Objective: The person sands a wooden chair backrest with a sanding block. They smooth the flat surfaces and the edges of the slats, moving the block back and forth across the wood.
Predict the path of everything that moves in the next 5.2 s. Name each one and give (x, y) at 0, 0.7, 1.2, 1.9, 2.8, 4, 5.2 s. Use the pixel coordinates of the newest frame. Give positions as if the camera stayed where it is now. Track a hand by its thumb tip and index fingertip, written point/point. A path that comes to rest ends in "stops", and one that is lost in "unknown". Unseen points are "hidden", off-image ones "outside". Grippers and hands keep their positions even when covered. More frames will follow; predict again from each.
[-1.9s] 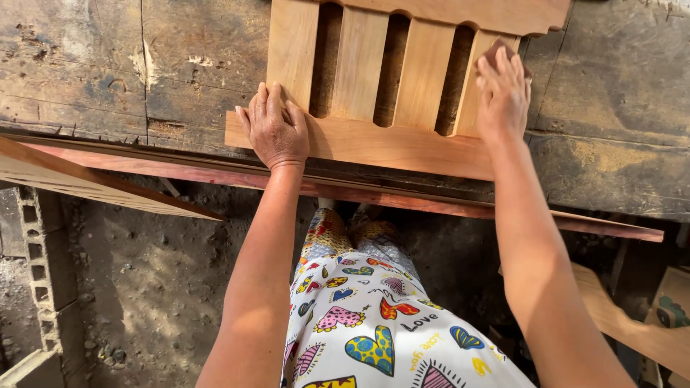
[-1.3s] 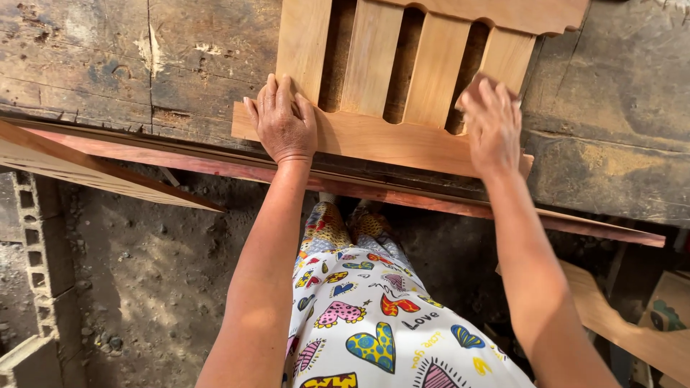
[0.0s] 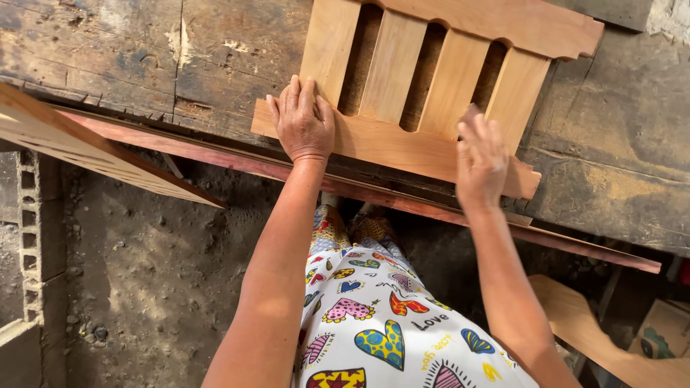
reddish-brown sandpaper sanding block: (477, 122) (394, 52) (394, 107) (391, 104) (397, 97) (407, 58) (404, 62)
right hand: (461, 140)/(457, 125) (378, 75)/(370, 58) (373, 131)/(368, 110) (371, 127)/(367, 107) (377, 119)/(369, 99) (381, 81)/(378, 61) (387, 87)/(375, 67)

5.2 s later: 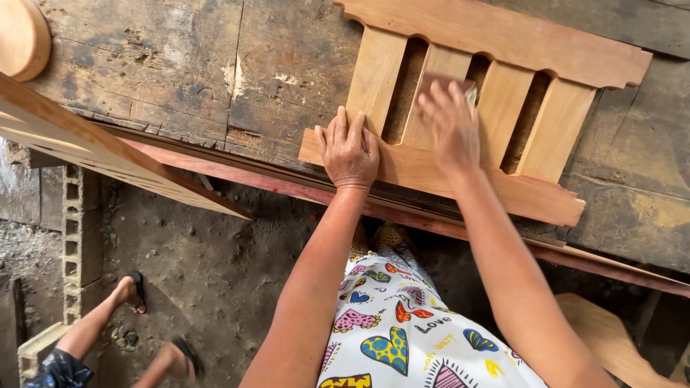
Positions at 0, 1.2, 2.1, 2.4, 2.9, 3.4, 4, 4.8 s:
reddish-brown sandpaper sanding block: (446, 94) (438, 98) (429, 166) (398, 123) (357, 128) (382, 47) (359, 95) (368, 84)
left hand: (364, 132)/(362, 116) (366, 133)/(363, 118) (434, 155)/(427, 161) (397, 136)/(405, 122) (382, 145)/(379, 128) (399, 63)/(398, 53) (374, 117)/(380, 92) (369, 63)/(367, 46)
right hand: (428, 117)/(417, 99) (418, 122)/(412, 104) (455, 150)/(446, 144) (466, 159)/(470, 146) (498, 162)/(508, 148) (504, 161)/(505, 152) stops

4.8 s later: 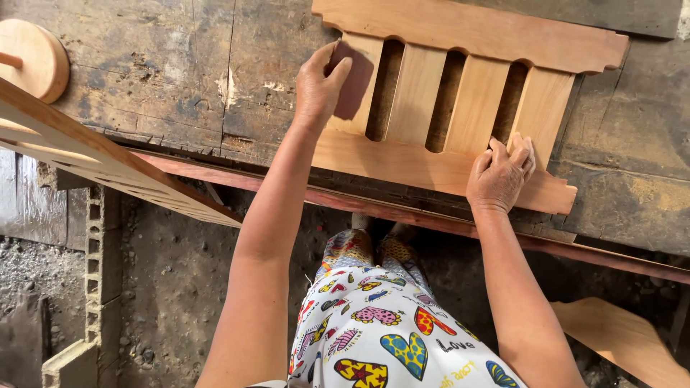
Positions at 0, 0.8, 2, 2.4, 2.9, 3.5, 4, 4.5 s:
reddish-brown sandpaper sanding block: (349, 80) (356, 121) (352, 59) (348, 107) (348, 114) (359, 56) (344, 90) (345, 116)
left hand: (348, 59)/(346, 45) (356, 94)/(355, 91) (363, 77)/(374, 57) (358, 121)/(372, 104) (359, 125)/(370, 112) (379, 67)/(375, 59) (352, 105)/(368, 89) (356, 131)/(369, 114)
right hand: (494, 152)/(492, 141) (493, 152)/(492, 142) (494, 150)/(497, 142) (491, 150)/(493, 143) (494, 147)/(501, 131) (491, 151)/(497, 135) (416, 175)/(422, 156) (398, 181)/(417, 152)

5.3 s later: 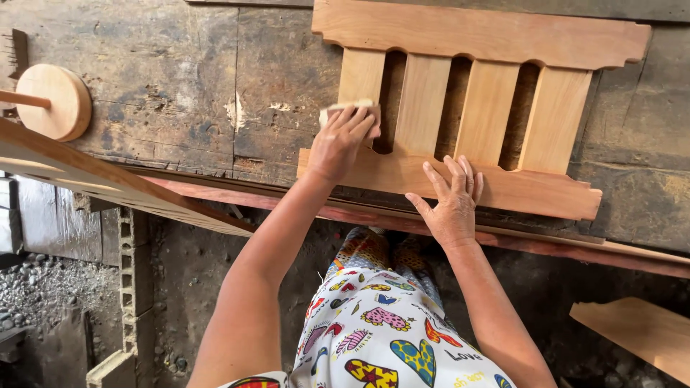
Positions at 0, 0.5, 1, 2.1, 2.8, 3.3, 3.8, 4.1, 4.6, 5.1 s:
reddish-brown sandpaper sanding block: (350, 119) (344, 136) (351, 75) (351, 125) (352, 140) (360, 78) (347, 81) (342, 106) (340, 71) (349, 124)
left hand: (364, 128)/(374, 113) (356, 143)/(369, 130) (357, 94)/(372, 80) (359, 135)/(373, 121) (365, 152)/(377, 140) (375, 90)/(381, 82) (360, 91)/(367, 86) (350, 120)/(362, 108) (358, 78)/(360, 80) (361, 134)/(370, 122)

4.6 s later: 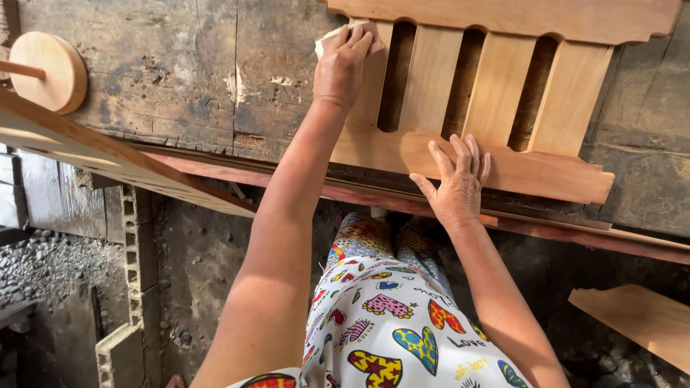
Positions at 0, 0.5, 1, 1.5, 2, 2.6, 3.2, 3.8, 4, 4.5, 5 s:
reddish-brown sandpaper sanding block: (347, 42) (355, 100) (358, 102) (367, 43) (356, 112) (349, 112) (358, 51) (404, 151) (444, 181) (578, 138) (481, 148)
left hand: (365, 50)/(368, 51) (367, 111)/(377, 97) (363, 112)/(381, 99) (387, 54)/(388, 52) (367, 122)/(375, 110) (360, 121)/(375, 107) (373, 69)/(381, 64) (414, 150)/(416, 142) (440, 167)/(437, 160) (372, 118)/(357, 105) (359, 114)/(351, 101)
right hand: (413, 175)/(432, 147) (413, 175)/(433, 147) (413, 175)/(433, 146) (412, 175)/(433, 146) (412, 174)/(433, 145) (412, 178)/(432, 146) (413, 177)/(433, 145) (432, 170)/(446, 142) (458, 172)/(460, 152) (581, 129)/(581, 126) (466, 167)/(458, 148)

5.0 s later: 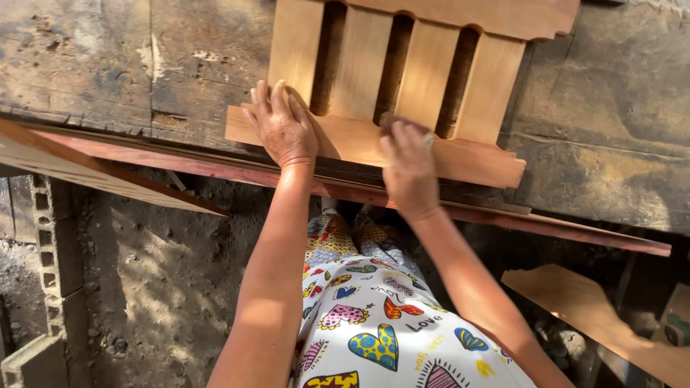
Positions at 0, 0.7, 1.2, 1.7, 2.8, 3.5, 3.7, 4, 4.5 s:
reddish-brown sandpaper sanding block: (408, 134) (509, 174) (427, 152) (480, 168) (374, 155) (363, 151) (384, 160) (502, 171) (459, 169)
left hand: (291, 97)/(282, 81) (291, 100)/(282, 83) (297, 108)/(285, 80) (292, 105)/(284, 80) (284, 108)/(283, 86) stops
right hand: (395, 153)/(386, 133) (482, 173)/(497, 159) (409, 153)/(415, 139) (456, 164)/(467, 151) (353, 150)/(358, 131) (345, 154)/(350, 140) (356, 164)/(358, 147) (478, 173)/(489, 158) (433, 169)/(438, 153)

